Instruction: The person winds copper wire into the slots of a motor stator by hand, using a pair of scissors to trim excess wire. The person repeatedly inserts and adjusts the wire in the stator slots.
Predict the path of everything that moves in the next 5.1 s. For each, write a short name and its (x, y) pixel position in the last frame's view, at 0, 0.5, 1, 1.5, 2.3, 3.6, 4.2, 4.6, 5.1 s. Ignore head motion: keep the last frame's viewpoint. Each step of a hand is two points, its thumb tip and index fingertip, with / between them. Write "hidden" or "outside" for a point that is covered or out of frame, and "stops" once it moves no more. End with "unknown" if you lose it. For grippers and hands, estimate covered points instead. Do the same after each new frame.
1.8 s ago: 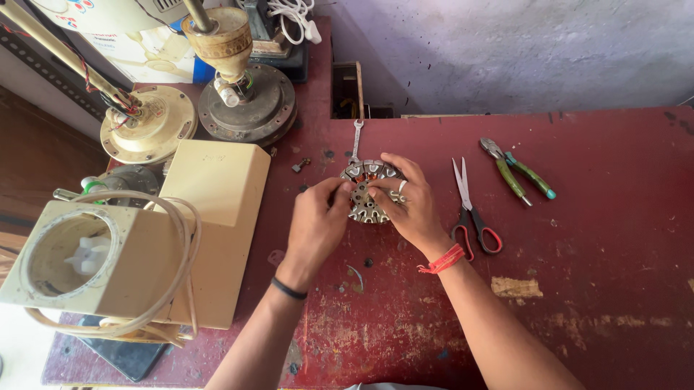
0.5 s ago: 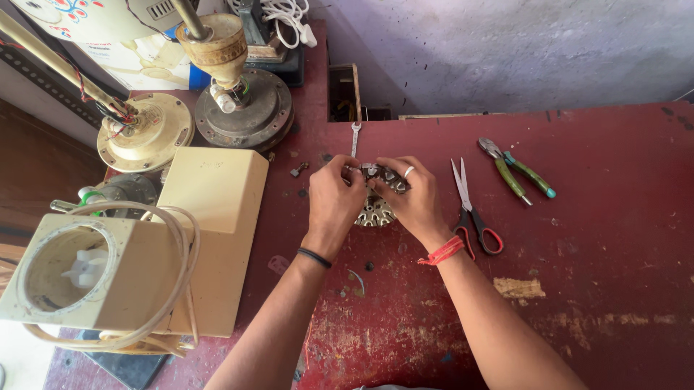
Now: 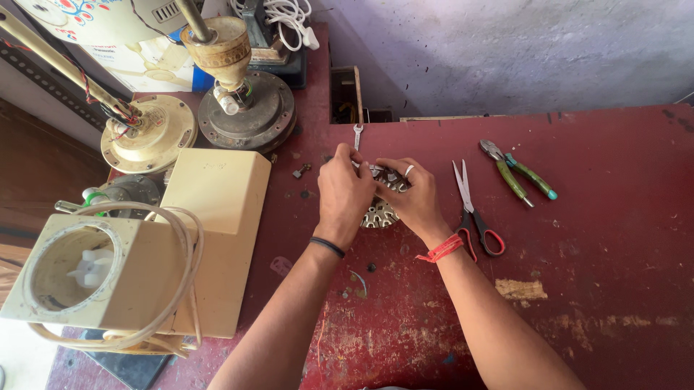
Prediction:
round slotted metal motor stator: (377, 196) (379, 195) (373, 194) (373, 195) (368, 195) (363, 197) (364, 198) stops
left hand: (363, 163)/(356, 160) (360, 171)/(354, 163) (361, 188)/(358, 191) (361, 199)/(359, 200) (367, 226)/(375, 229) (339, 211)/(338, 222) (334, 214)/(335, 221) (367, 200)/(372, 202) (370, 194)/(372, 196)
right hand: (373, 183)/(379, 160) (372, 185)/(372, 169) (370, 189)/(369, 176) (369, 190)/(369, 177) (371, 193)/(374, 183) (348, 168)/(352, 166) (391, 175)/(393, 177) (378, 210)/(380, 209) (375, 210)/(370, 200)

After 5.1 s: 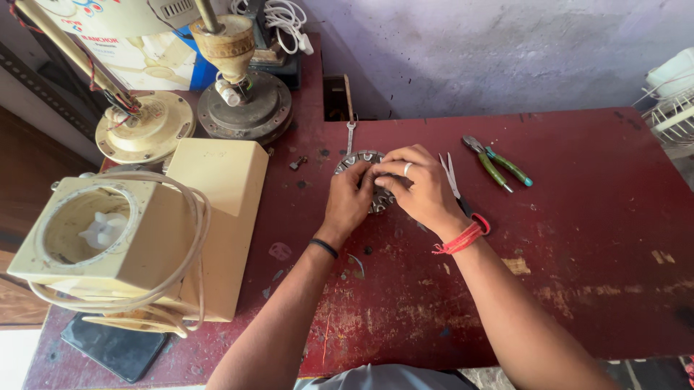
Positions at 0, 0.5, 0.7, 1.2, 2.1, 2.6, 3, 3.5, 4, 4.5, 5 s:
thin copper wire strand: hidden hidden hidden hidden (339, 214) (343, 211) (340, 216) (340, 218) (354, 213) (358, 206) (361, 207)
left hand: (375, 168)/(376, 171) (377, 174)/(380, 175) (375, 176)/(378, 173) (382, 167)/(385, 170) (357, 153)/(368, 162) (360, 157)/(369, 163) (358, 159)/(369, 162) (364, 165)/(372, 170) (370, 162)/(374, 166) (363, 147)/(369, 152) (360, 144)/(367, 151)
right hand: (382, 179)/(378, 168) (384, 152)/(388, 152) (373, 170)/(376, 162) (408, 147)/(408, 147) (360, 180)/(359, 172) (368, 161)/(365, 161) (371, 154)/(368, 154) (373, 156)/(370, 153) (378, 151)/(377, 153) (384, 148)/(381, 150) (357, 185)/(360, 193)

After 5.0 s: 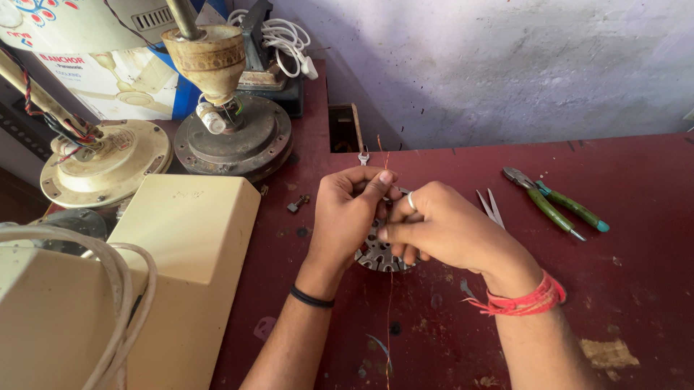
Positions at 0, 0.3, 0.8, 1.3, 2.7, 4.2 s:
thin copper wire strand: (391, 271) (400, 273) (376, 278) (372, 278) (366, 281) (368, 284)
left hand: (388, 173)/(397, 182) (390, 173)/(401, 181) (391, 177)/(399, 183) (393, 180)/(401, 188) (404, 191)/(410, 190) (402, 196)/(410, 191)
right hand: (384, 235)/(389, 247) (383, 255)/(400, 265) (406, 222)/(405, 207) (413, 187)/(409, 162) (419, 193)/(415, 178) (413, 193)/(417, 188)

